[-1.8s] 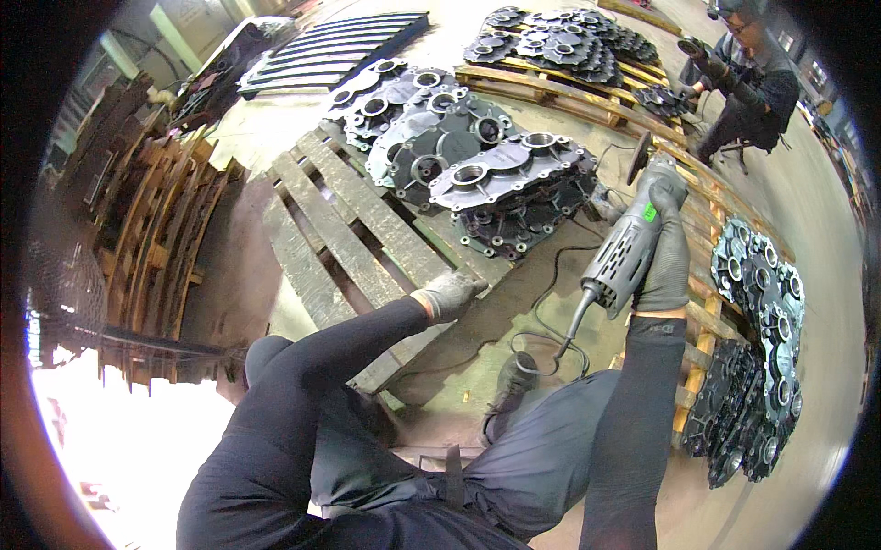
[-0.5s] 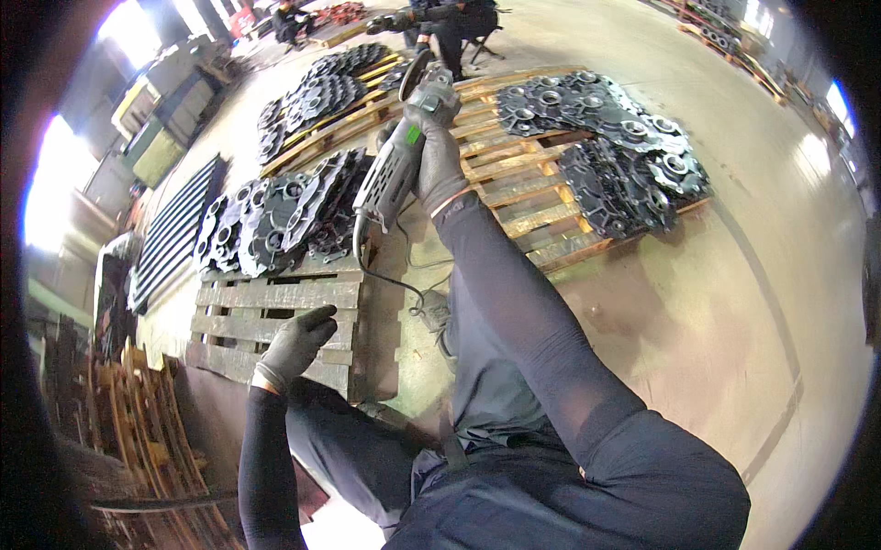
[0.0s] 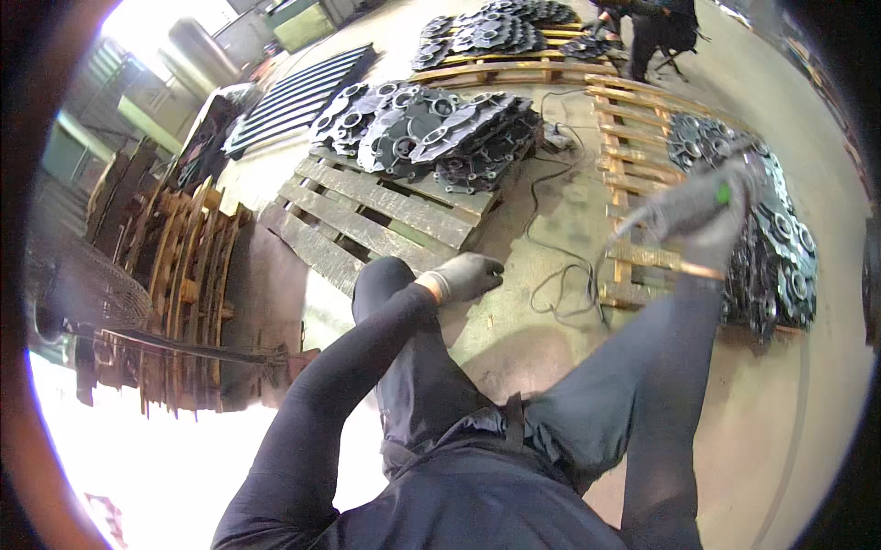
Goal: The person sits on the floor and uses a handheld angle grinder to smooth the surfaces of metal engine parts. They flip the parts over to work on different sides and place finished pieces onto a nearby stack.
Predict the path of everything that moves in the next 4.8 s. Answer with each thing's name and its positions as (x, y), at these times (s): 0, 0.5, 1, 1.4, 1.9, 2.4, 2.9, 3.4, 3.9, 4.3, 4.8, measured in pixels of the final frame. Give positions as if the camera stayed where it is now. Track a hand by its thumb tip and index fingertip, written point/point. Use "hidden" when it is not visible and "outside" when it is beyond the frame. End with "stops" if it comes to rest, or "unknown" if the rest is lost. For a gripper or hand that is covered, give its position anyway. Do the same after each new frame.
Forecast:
grey angle grinder with green label: (699, 201) (773, 312) (776, 367) (774, 364) (775, 356) (777, 344) (775, 315) (747, 267) (624, 203) (537, 201) (509, 206)
dark metal gearbox cover with two bores: (746, 187) (746, 187) (746, 187) (746, 187) (686, 203) (686, 229) (673, 218) (477, 254) (391, 259) (409, 286) (394, 281)
left hand: (499, 277)/(497, 274) (675, 254)/(679, 243) (765, 260)/(774, 239) (782, 245)/(776, 227) (705, 233)/(702, 225) (698, 251)/(687, 245) (680, 210)/(677, 215) (486, 244)/(478, 243) (368, 284)/(366, 281) (387, 343)/(389, 327) (354, 313)/(340, 304)
right hand: (736, 174)/(728, 160) (805, 311)/(802, 303) (799, 373)/(796, 358) (801, 366)/(795, 350) (804, 354)/(796, 341) (805, 339)/(797, 328) (800, 304)/(790, 292) (775, 244)/(763, 233) (640, 159)/(627, 161) (533, 155)/(531, 165) (496, 162)/(507, 167)

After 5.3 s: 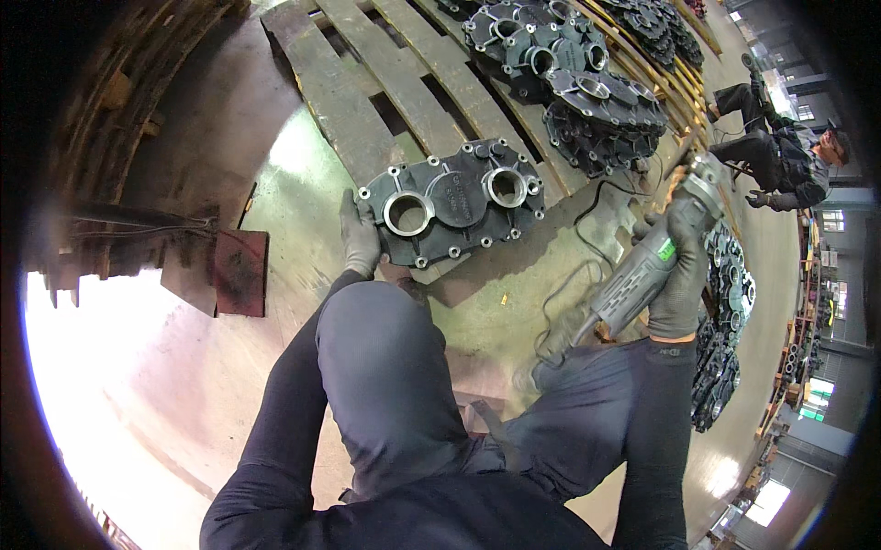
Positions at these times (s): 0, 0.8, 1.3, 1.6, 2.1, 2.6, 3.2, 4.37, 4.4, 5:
grey angle grinder with green label: (652, 258) (586, 194) (569, 183) (574, 198) (595, 199) (582, 184) (580, 174) (604, 211) (606, 212) (591, 209)
left hand: (366, 204)/(349, 191) (587, 304)/(573, 297) (553, 316)/(545, 315) (560, 314)/(551, 314) (560, 323)/(556, 317) (561, 316)/(562, 306) (572, 310)/(569, 308) (575, 317)/(570, 311) stops
right hand: (677, 219)/(666, 212) (578, 204)/(582, 181) (563, 193)/(566, 171) (568, 208)/(570, 179) (588, 211)/(593, 185) (564, 193)/(572, 171) (565, 184)/(570, 168) (587, 215)/(593, 190) (590, 218)/(595, 189) (586, 222)/(583, 180)

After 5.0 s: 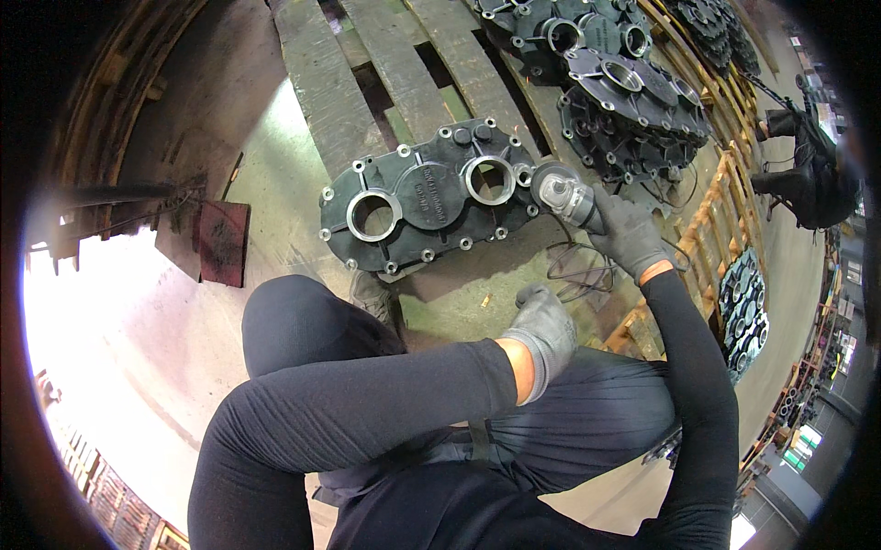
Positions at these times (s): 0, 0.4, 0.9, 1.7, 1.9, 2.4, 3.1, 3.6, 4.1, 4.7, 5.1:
grey angle grinder with green label: (600, 220) (606, 206) (576, 206) (536, 210) (556, 229) (588, 201) (578, 230) (540, 265) (561, 249) (593, 215) (528, 242)
left hand: (542, 350)/(541, 340) (538, 356)/(539, 345) (553, 353)/(555, 340) (562, 351)/(560, 336) (562, 352)/(558, 340) (547, 358)/(552, 341) (549, 360)/(551, 343) (536, 368)/(535, 349) (532, 368)/(537, 347) (527, 374)/(532, 354) (515, 378)/(520, 360)
right hand: (591, 233)/(596, 185) (589, 219)/(609, 176) (547, 195)/(557, 188) (543, 234)/(537, 188) (568, 246)/(552, 197) (560, 211)/(575, 170) (545, 203)/(554, 202) (528, 256)/(535, 252) (551, 262)/(562, 209) (581, 234)/(602, 187) (512, 249)/(524, 213)

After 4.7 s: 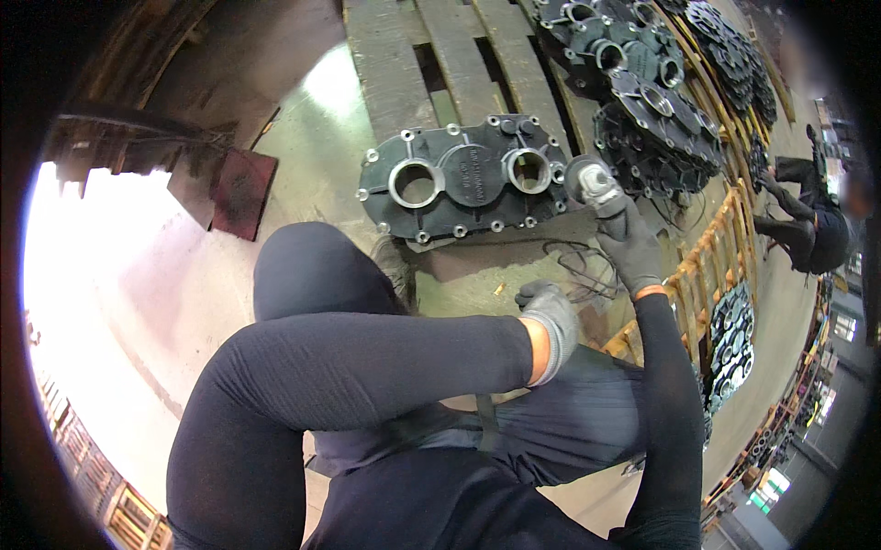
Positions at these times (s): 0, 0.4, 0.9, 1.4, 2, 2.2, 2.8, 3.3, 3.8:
grey angle grinder with green label: (615, 220) (560, 231) (478, 201) (482, 196) (446, 197) (437, 211) (456, 197) (515, 240) (492, 269)
left hand: (542, 357)/(547, 340) (532, 359)/(537, 344) (525, 352)/(525, 335) (518, 350)/(517, 334) (507, 356)/(497, 333) (513, 364)/(502, 336) (512, 366)/(513, 345) (510, 366)/(518, 346) (503, 349)/(522, 331)
right hand: (602, 236)/(626, 197) (547, 234)/(559, 206) (458, 192)/(470, 186) (456, 185)/(469, 178) (415, 202)/(434, 176) (418, 232)/(435, 194) (459, 221)/(450, 166) (516, 261)/(511, 201) (470, 283)/(490, 261)

